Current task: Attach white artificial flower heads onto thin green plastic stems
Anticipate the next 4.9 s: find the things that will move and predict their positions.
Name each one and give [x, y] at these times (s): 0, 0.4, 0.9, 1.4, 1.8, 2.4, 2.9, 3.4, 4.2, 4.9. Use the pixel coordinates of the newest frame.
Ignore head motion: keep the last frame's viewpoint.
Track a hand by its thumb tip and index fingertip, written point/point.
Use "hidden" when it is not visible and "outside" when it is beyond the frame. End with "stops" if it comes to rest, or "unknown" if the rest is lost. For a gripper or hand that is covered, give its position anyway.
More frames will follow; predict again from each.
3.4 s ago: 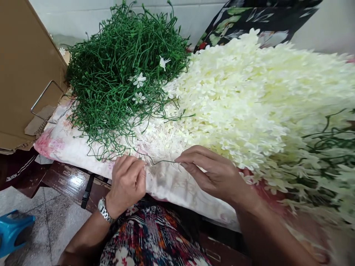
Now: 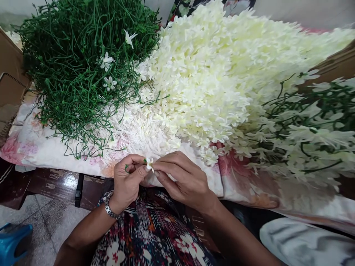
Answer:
thin green plastic stem: [136, 166] [138, 169] [142, 184] [142, 186] [146, 190] [152, 195] [151, 194] [151, 193] [138, 176] [125, 162]
white artificial flower head: [150, 164] [150, 166] [154, 170] [154, 172] [155, 172] [156, 170] [154, 169] [154, 169] [150, 172] [137, 163]
left hand: [150, 166]/[146, 164] [149, 167]/[148, 166] [149, 173]/[155, 170] [149, 174]/[155, 171] [148, 175]/[157, 171] [148, 176]/[157, 170] [147, 176]/[157, 170] [147, 175]/[157, 170] [145, 171]/[148, 174] [138, 164]/[135, 161]
right hand: [159, 173]/[152, 167] [158, 174]/[152, 168] [159, 177]/[156, 174] [159, 178]/[156, 176] [159, 177]/[156, 176] [160, 176]/[156, 176] [160, 177]/[155, 175] [161, 175]/[155, 175] [160, 176]/[155, 178] [199, 144]/[193, 139]

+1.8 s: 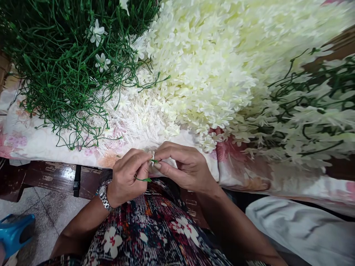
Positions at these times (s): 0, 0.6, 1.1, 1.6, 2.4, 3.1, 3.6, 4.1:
thin green plastic stem: [143, 179] [149, 183] [149, 182] [149, 181] [134, 164] [121, 151] [121, 152] [126, 163]
white artificial flower head: [153, 160] [153, 158] [152, 157] [152, 157] [148, 160] [134, 152] [136, 155] [140, 158]
left hand: [146, 163]/[155, 159] [145, 165]/[155, 158] [145, 164]/[155, 158] [144, 163]/[155, 158] [142, 159]/[145, 162] [134, 152]/[132, 150] [135, 155]/[134, 153] [138, 159]/[140, 157]
right hand: [157, 165]/[154, 164] [158, 163]/[153, 164] [158, 164]/[153, 163] [159, 162]/[152, 163] [158, 164]/[153, 166] [200, 129]/[193, 123] [166, 154]/[162, 154] [151, 158]/[146, 160]

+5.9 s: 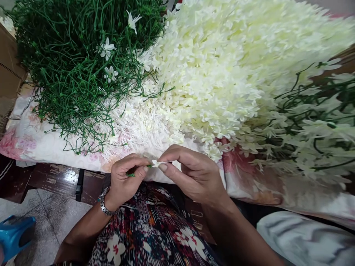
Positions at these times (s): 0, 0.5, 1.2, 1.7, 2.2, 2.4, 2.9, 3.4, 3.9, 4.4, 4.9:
thin green plastic stem: [136, 173] [136, 171] [135, 168] [135, 171] [137, 170] [138, 168] [136, 170] [141, 173] [144, 170] [152, 164] [146, 164]
white artificial flower head: [156, 163] [151, 164] [148, 161] [150, 161] [147, 160] [147, 159] [153, 165] [155, 165] [153, 163] [166, 168] [165, 180]
left hand: [148, 168]/[154, 168] [148, 166]/[152, 172] [146, 164]/[148, 169] [146, 165]/[150, 169] [143, 164]/[146, 171] [144, 164]/[147, 171] [146, 165]/[153, 166] [147, 167]/[154, 168] [147, 166]/[153, 169] [150, 166]/[161, 165] [150, 158]/[155, 152]
right hand: [164, 168]/[161, 167] [160, 168]/[155, 167] [155, 166]/[151, 165] [155, 165]/[153, 166] [154, 164]/[149, 164] [153, 165]/[148, 164] [164, 169]/[159, 166] [162, 167]/[157, 169] [160, 164]/[155, 167] [172, 171]/[168, 172] [215, 160]/[212, 156]

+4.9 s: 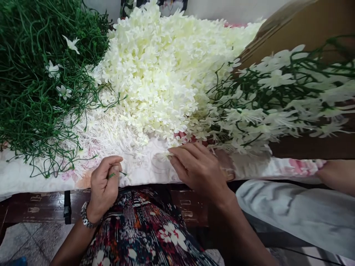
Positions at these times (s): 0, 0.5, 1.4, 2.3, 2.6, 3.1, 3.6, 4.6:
thin green plastic stem: [114, 174] [120, 184] [110, 180] [112, 183] [111, 184] [113, 187] [110, 190] [118, 189]
white artificial flower head: [130, 187] [130, 201] [120, 195] [124, 201] [123, 202] [123, 208] [121, 209] hidden
white artificial flower head: [165, 154] [139, 173] [125, 168] [124, 173] [124, 173] [122, 179] [121, 179] [122, 189]
left hand: [117, 168]/[121, 161] [131, 177]/[135, 166] [118, 172]/[120, 175] [123, 176]/[121, 183] [123, 177]/[122, 183] [123, 178]/[122, 176] [119, 180]/[113, 165] [124, 187]/[124, 173]
right hand: [172, 157]/[170, 153] [144, 171]/[142, 172] [152, 161]/[149, 166] [130, 174]/[128, 174] [131, 174]/[127, 173] [127, 179]/[122, 179] [122, 199]/[114, 166] [123, 189]/[118, 191]

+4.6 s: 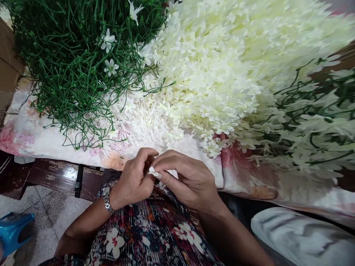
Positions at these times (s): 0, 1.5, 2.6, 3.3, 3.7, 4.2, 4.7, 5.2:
thin green plastic stem: [148, 173] [149, 169] [140, 171] [153, 167] [152, 166] [152, 167] [147, 165] [145, 173]
white artificial flower head: hidden [137, 206] [141, 207] [143, 207] [145, 206] [163, 201] [149, 203] [155, 204]
white artificial flower head: [155, 173] [159, 166] [156, 166] [160, 163] [158, 162] [160, 162] [155, 160] [157, 163]
left hand: [152, 173]/[158, 158] [154, 168]/[154, 180] [154, 167]/[156, 178] [154, 168]/[144, 178] [153, 166]/[145, 177] [155, 165]/[159, 173] [155, 161]/[153, 173] [154, 163]/[154, 170]
right hand: [159, 173]/[155, 173] [166, 167]/[162, 166] [165, 179]/[164, 157] [166, 165]/[162, 167] [163, 164]/[160, 165] [166, 165]/[163, 164] [161, 162]/[158, 164] [170, 169]/[165, 162]

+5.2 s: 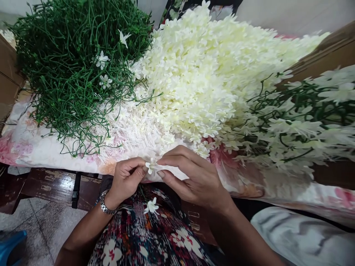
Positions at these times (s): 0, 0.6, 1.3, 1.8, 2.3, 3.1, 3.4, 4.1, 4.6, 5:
thin green plastic stem: [141, 177] [145, 174] [171, 169] hidden hidden hidden hidden hidden hidden hidden
white artificial flower head: [151, 207] [150, 205] [175, 200] hidden hidden hidden hidden hidden hidden hidden
white artificial flower head: [152, 166] [149, 168] [170, 158] hidden hidden hidden hidden hidden hidden hidden
thin green plastic stem: hidden hidden hidden hidden hidden [99, 147] [97, 148] [131, 150] [112, 159] [116, 160]
left hand: [149, 167]/[149, 174] [146, 166]/[149, 173] [150, 168]/[153, 153] [135, 159]/[140, 152] [123, 159]/[131, 152] [97, 156]/[98, 152] [98, 154]/[98, 153] [119, 169]/[128, 162] [122, 155]/[131, 159] [126, 157]/[131, 155]
right hand: [163, 172]/[159, 165] [157, 168]/[154, 168] [183, 162]/[178, 165] [337, 160]/[339, 142] [230, 156]/[225, 147] [140, 148]/[138, 147] [144, 150]/[139, 143] [145, 155]/[139, 152] [133, 174]/[127, 170] [147, 149]/[145, 153]

